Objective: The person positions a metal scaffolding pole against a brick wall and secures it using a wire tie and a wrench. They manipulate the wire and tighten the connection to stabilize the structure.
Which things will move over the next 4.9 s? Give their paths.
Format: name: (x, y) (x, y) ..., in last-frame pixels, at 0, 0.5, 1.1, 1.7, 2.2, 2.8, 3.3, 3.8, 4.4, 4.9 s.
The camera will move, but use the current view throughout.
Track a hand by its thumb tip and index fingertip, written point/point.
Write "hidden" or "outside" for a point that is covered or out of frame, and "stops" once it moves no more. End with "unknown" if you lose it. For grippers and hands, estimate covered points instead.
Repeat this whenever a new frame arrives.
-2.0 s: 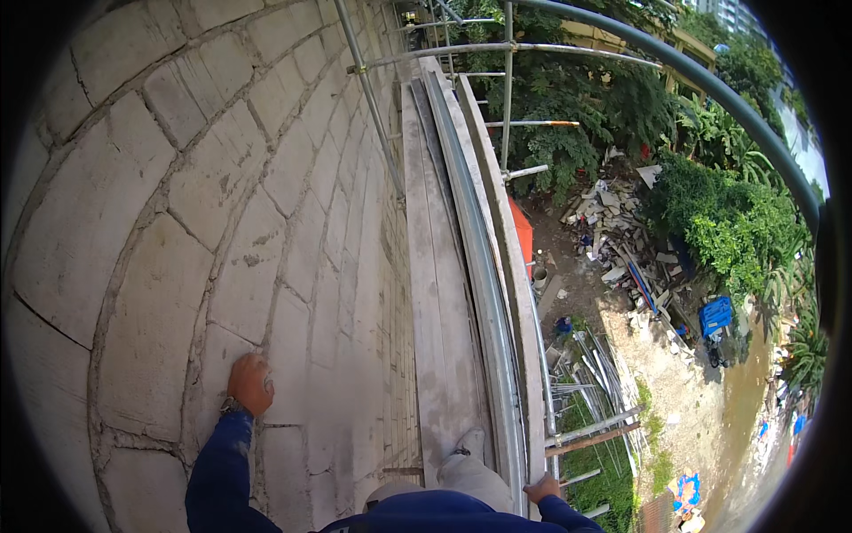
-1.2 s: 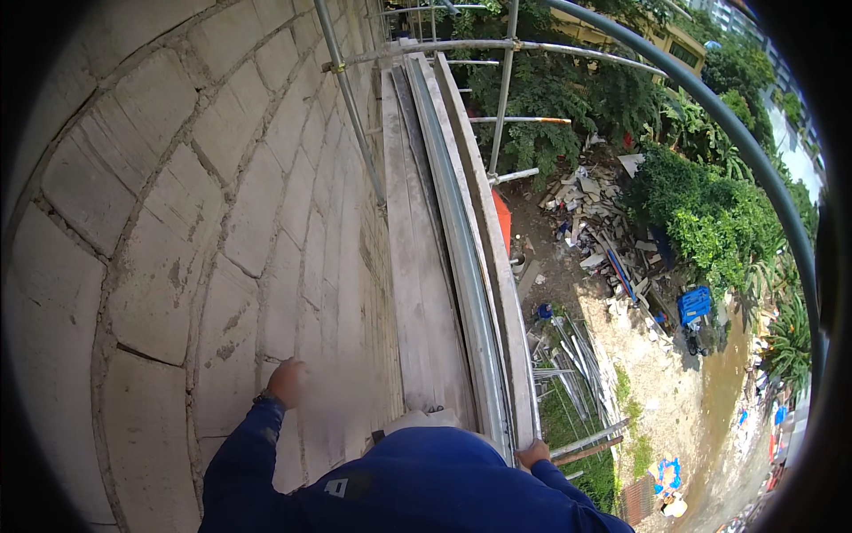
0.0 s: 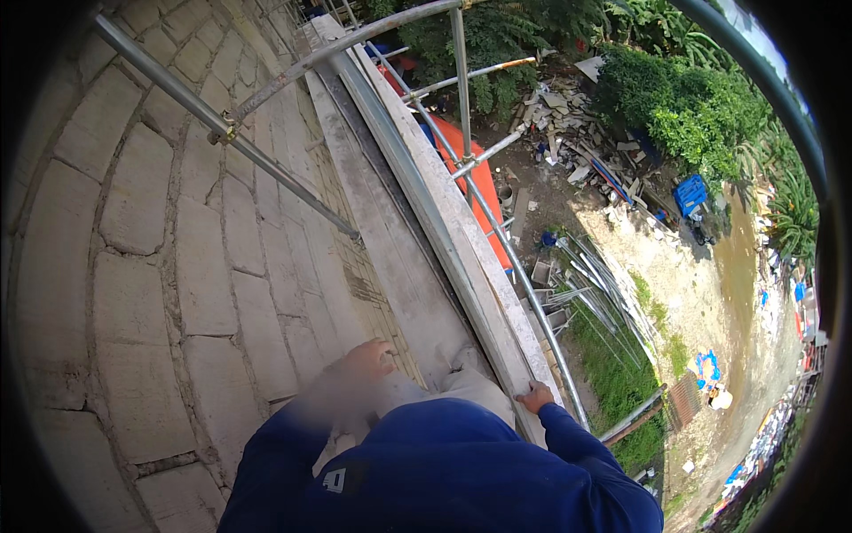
long shiny metal channel plank: (434, 253) (440, 282) (413, 252) (421, 205) (439, 184) (448, 201) (450, 199) (456, 195) (441, 170) (489, 192)
left hand: (395, 367)/(393, 354) (465, 326)/(469, 316) (404, 237)/(410, 227) (405, 157)/(412, 148) (375, 260)/(379, 254) (373, 252)/(376, 248) (377, 251)/(379, 248) (381, 257)/(384, 253) (383, 256)/(385, 252) (383, 81)/(389, 68)
right hand: (514, 399)/(529, 388) (469, 339)/(481, 330) (471, 357)/(485, 360) (462, 266)/(476, 276) (459, 226)/(470, 233) (460, 245)/(473, 248) (468, 253)/(481, 251) (473, 257)/(487, 252) (480, 281)/(491, 279) (442, 261)/(451, 265)

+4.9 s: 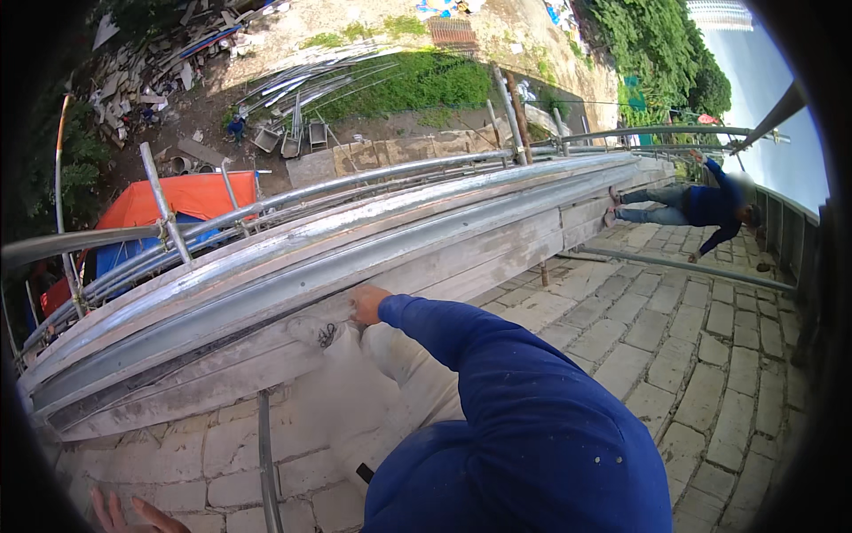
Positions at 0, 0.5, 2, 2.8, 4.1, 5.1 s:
right hand: (350, 317)/(351, 303) (377, 299)/(381, 289) (305, 307)/(305, 298) (53, 388)/(48, 391) unknown

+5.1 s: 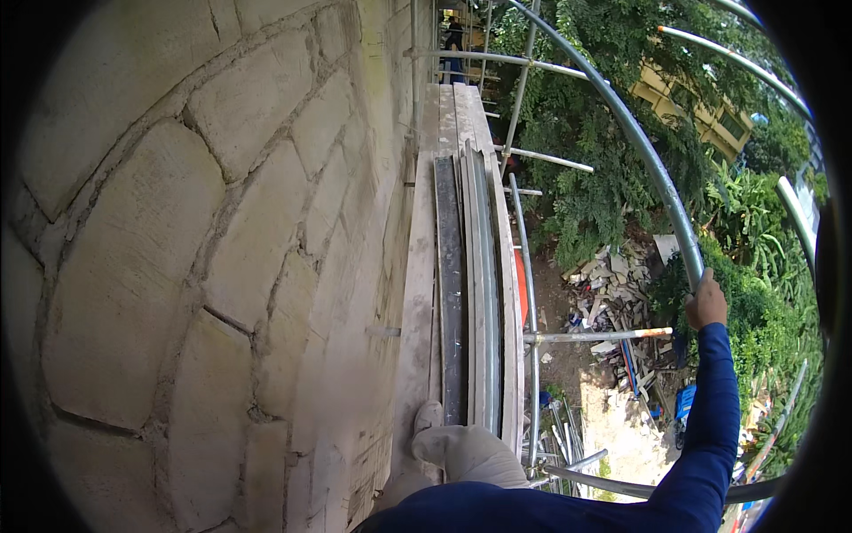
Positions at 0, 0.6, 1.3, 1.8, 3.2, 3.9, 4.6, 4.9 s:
left hand: (378, 464)/(377, 463) (389, 363)/(389, 360) (385, 316)/(383, 317) (378, 245)/(377, 249) (385, 193)/(380, 202) (392, 155)/(388, 161) (413, 132)/(411, 136) (430, 126)/(428, 131)
right hand: (695, 297)/(707, 275) (686, 309)/(702, 283) (684, 291)/(705, 259) (650, 158)/(664, 149) (607, 100)/(618, 102) (601, 106)/(613, 96) (602, 100)/(618, 101) (594, 77)/(609, 80)

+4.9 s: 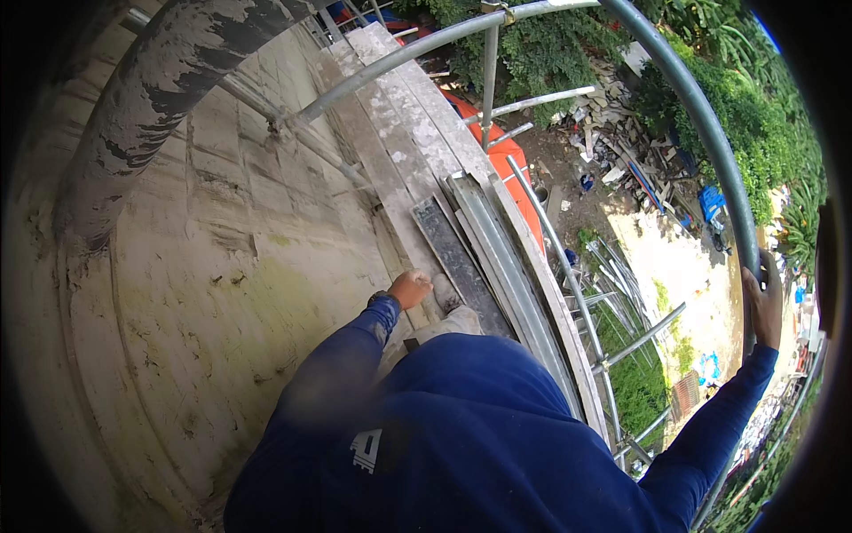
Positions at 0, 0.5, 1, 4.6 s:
left hand: (429, 285)/(426, 282) (392, 248)/(392, 245) (378, 254)/(379, 253) (379, 162)/(375, 160)
right hand: (750, 269)/(762, 251) (693, 136)/(713, 120) (677, 90)/(688, 65) unknown

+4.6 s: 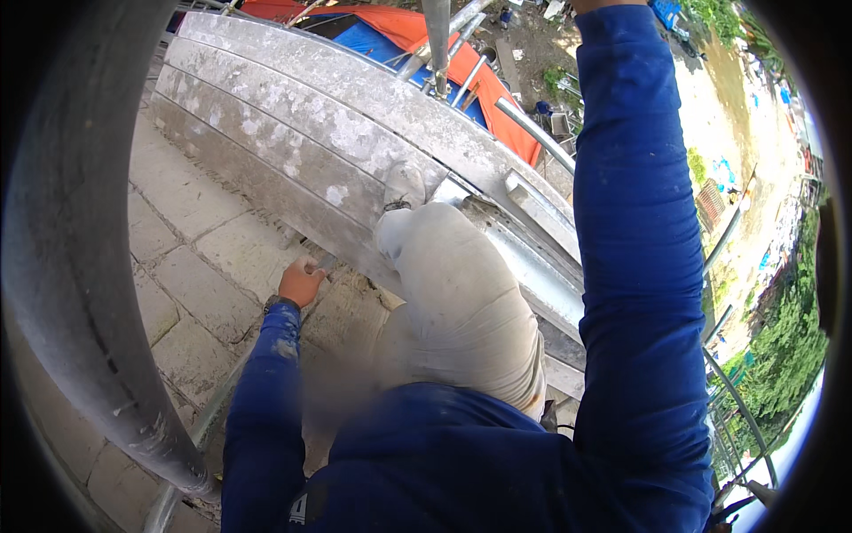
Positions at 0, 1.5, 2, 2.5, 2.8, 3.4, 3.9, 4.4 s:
left hand: (321, 269)/(313, 262) (213, 522)/(200, 423) (208, 510)/(198, 414) (230, 490)/(185, 399) (230, 512)/(171, 464) (369, 405)/(371, 399) (411, 399)/(416, 399) (409, 381)/(415, 382)

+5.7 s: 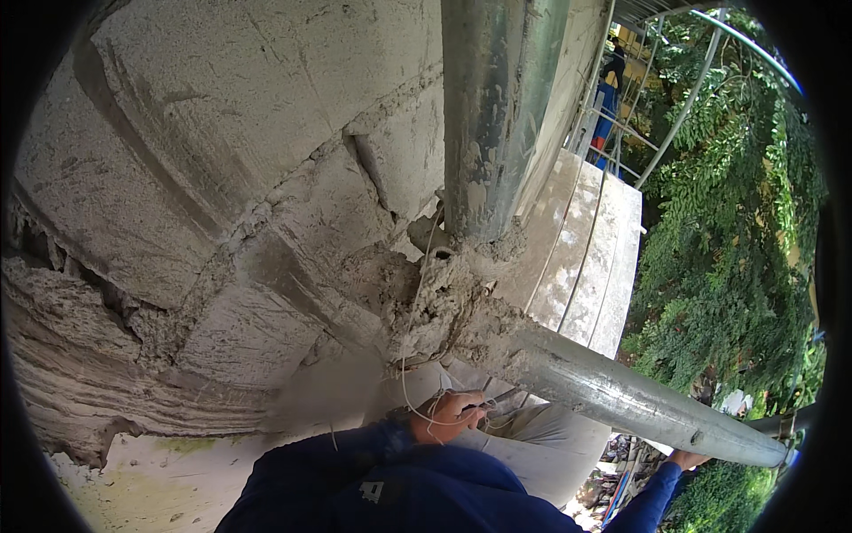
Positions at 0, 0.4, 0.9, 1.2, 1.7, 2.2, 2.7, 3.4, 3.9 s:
metal ring wrench: hidden (515, 380) (538, 377) (521, 375) (512, 356) (524, 349) (531, 345) (509, 227) (543, 203)
thin twisted wire tie: (434, 397) (452, 378) (420, 361) (389, 361) (420, 362) (412, 355) (445, 326) hidden hidden
left hand: (480, 412)/(478, 413) (483, 406)/(482, 399) (431, 385)/(427, 357) (353, 400)/(404, 326) (364, 402)/(413, 340) (418, 362)/(444, 331) (467, 333)/(455, 277) (448, 299)/(441, 287) (452, 297)/(440, 277)
right hand: (690, 422)/(696, 423) (508, 374)/(490, 375) (525, 362)/(501, 355) (499, 362)/(476, 343) (496, 339)/(475, 344) (537, 275)/(535, 262) (527, 308)/(522, 304) (521, 245)/(518, 231) (543, 229)/(533, 223)

